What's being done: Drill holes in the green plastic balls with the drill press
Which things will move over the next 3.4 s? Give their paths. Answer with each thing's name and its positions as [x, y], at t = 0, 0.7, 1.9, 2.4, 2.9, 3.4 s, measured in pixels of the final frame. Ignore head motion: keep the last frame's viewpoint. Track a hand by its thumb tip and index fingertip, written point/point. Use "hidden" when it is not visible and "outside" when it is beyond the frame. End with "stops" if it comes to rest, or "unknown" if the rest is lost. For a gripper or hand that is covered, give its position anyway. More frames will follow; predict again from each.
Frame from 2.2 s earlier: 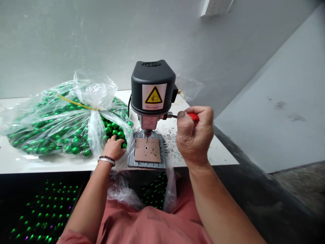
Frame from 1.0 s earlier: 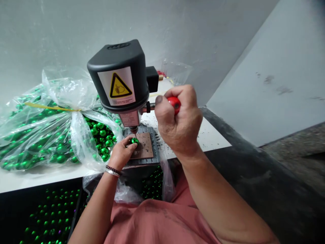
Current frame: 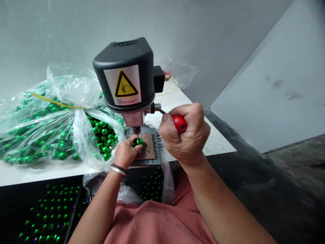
drill press lever with red knob: [178, 123] [174, 137] [180, 103] [182, 101] [182, 101] [181, 105]
right hand: [165, 118]/[171, 121] [164, 134]/[166, 131] [166, 97]/[172, 102] [168, 91]/[172, 100] [169, 93]/[172, 101] [166, 100]/[172, 105]

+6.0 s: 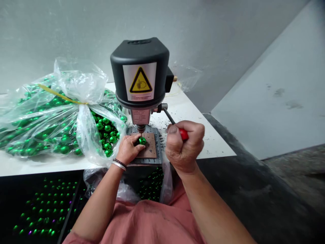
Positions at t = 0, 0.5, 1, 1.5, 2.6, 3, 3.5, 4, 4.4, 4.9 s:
drill press lever with red knob: [181, 134] [175, 140] [189, 113] [188, 113] [188, 116] [188, 117] [188, 117] [188, 118] stops
shiny green plastic ball: hidden [142, 142] [140, 146] [140, 174] hidden hidden hidden hidden hidden hidden
shiny green plastic ball: hidden hidden hidden hidden [118, 137] [132, 142] [130, 146] [130, 140] [133, 142] [137, 142]
shiny green plastic ball: hidden hidden hidden hidden [115, 149] [117, 150] [121, 152] [124, 153] [127, 154] hidden
right hand: [171, 130]/[173, 128] [167, 137]/[170, 134] [178, 105]/[178, 109] [176, 107]/[177, 109] [175, 111]/[179, 112] [174, 112]/[179, 113] [173, 113]/[179, 115] stops

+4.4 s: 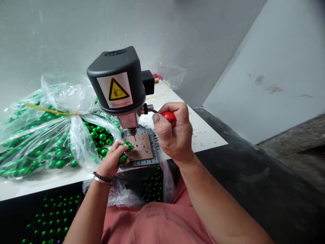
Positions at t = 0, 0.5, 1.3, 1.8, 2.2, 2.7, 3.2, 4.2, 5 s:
drill press lever with red knob: [168, 118] [168, 119] [162, 72] [169, 102] [168, 118] [166, 132] [165, 135] [166, 105] [168, 100]
shiny green plastic ball: [128, 146] [132, 145] [136, 143] [137, 143] [137, 144] [137, 144] [137, 145] hidden hidden
shiny green plastic ball: [122, 159] hidden hidden hidden hidden hidden hidden [124, 152] [131, 145]
left hand: [129, 146]/[125, 146] [137, 147]/[134, 142] [138, 147]/[134, 139] [140, 147]/[137, 141] [139, 147]/[137, 141] [139, 147]/[137, 141] [139, 148]/[136, 142] [129, 155]/[126, 146] [134, 148]/[131, 140]
right hand: [154, 116]/[160, 116] [155, 116]/[160, 116] [143, 62]/[160, 77] [156, 98]/[159, 103] [155, 110]/[162, 121] [156, 126]/[159, 130] [156, 130]/[158, 131] [156, 90]/[160, 105] [156, 90]/[159, 103]

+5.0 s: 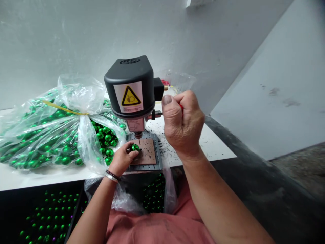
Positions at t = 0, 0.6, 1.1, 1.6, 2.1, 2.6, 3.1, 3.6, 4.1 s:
drill press lever with red knob: [179, 109] [178, 111] [170, 86] [169, 84] [178, 116] [174, 134] [176, 132] [176, 134] [173, 142]
left hand: [138, 152]/[135, 144] [142, 152]/[140, 143] [138, 149]/[138, 142] [143, 152]/[142, 143] stops
right hand: [167, 99]/[169, 111] [167, 99]/[169, 114] [161, 59]/[165, 90] [157, 56]/[163, 83] [165, 100]/[171, 121] [161, 124]/[162, 132] [162, 119]/[164, 133] [161, 124]/[163, 133] [162, 131]/[162, 135]

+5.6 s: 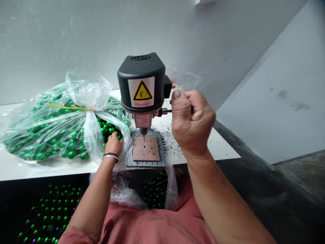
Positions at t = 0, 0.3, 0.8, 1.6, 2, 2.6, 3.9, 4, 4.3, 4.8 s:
drill press lever with red knob: [188, 110] [188, 109] [188, 111] [190, 106] [191, 111] [183, 130] [189, 107] [189, 108] [190, 107] [190, 111]
shiny green plastic ball: hidden [119, 137] [136, 147] [143, 144] [145, 144] [145, 145] [143, 156] [146, 169] hidden hidden
shiny green plastic ball: hidden hidden hidden hidden hidden hidden hidden hidden [131, 152] [138, 149]
left hand: [121, 139]/[117, 133] [124, 138]/[120, 132] [140, 150]/[137, 145] [146, 148]/[145, 140] [148, 148]/[147, 140] [148, 149]/[148, 144] [147, 162]/[145, 157] [148, 171]/[146, 158] [126, 137]/[132, 145] [142, 153]/[139, 145]
right hand: [176, 94]/[173, 107] [176, 95]/[173, 107] [179, 96]/[174, 109] [179, 90]/[176, 106] [179, 95]/[174, 107] [173, 122]/[169, 117] [176, 89]/[169, 96] [177, 91]/[168, 97] [176, 91]/[169, 96] [177, 97]/[169, 98]

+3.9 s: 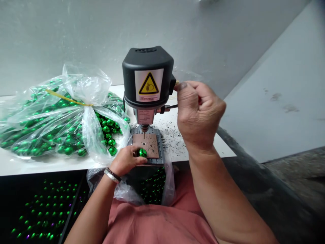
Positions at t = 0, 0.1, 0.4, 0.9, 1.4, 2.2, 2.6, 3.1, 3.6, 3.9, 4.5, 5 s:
drill press lever with red knob: [196, 104] [195, 104] [196, 104] [196, 107] [198, 90] [198, 108] [191, 121] [187, 129] [184, 133] [179, 135] [196, 104] [196, 104]
shiny green plastic ball: [143, 153] [146, 166] hidden hidden hidden hidden hidden hidden hidden hidden hidden hidden
shiny green plastic ball: hidden hidden [131, 149] [138, 146] [140, 140] [144, 141] [145, 142] [145, 141] [145, 141] [145, 141] [141, 156] hidden
left hand: [147, 159]/[145, 154] [148, 168]/[146, 155] [126, 133]/[132, 142] [142, 150]/[139, 142] [143, 141]/[142, 138] [146, 146]/[144, 136] [146, 146]/[143, 136] [146, 146]/[145, 137] [146, 146]/[145, 137] [146, 146]/[145, 136] [143, 165]/[144, 151] [117, 142]/[115, 137]
right hand: [184, 84]/[174, 92] [184, 86]/[173, 93] [183, 86]/[175, 91] [185, 93]/[175, 94] [186, 72]/[178, 84] [188, 94]/[178, 93] [180, 113]/[176, 107] [177, 123]/[173, 113] [176, 126]/[172, 117] [174, 131]/[168, 123] [183, 89]/[173, 90] [184, 90]/[175, 90]

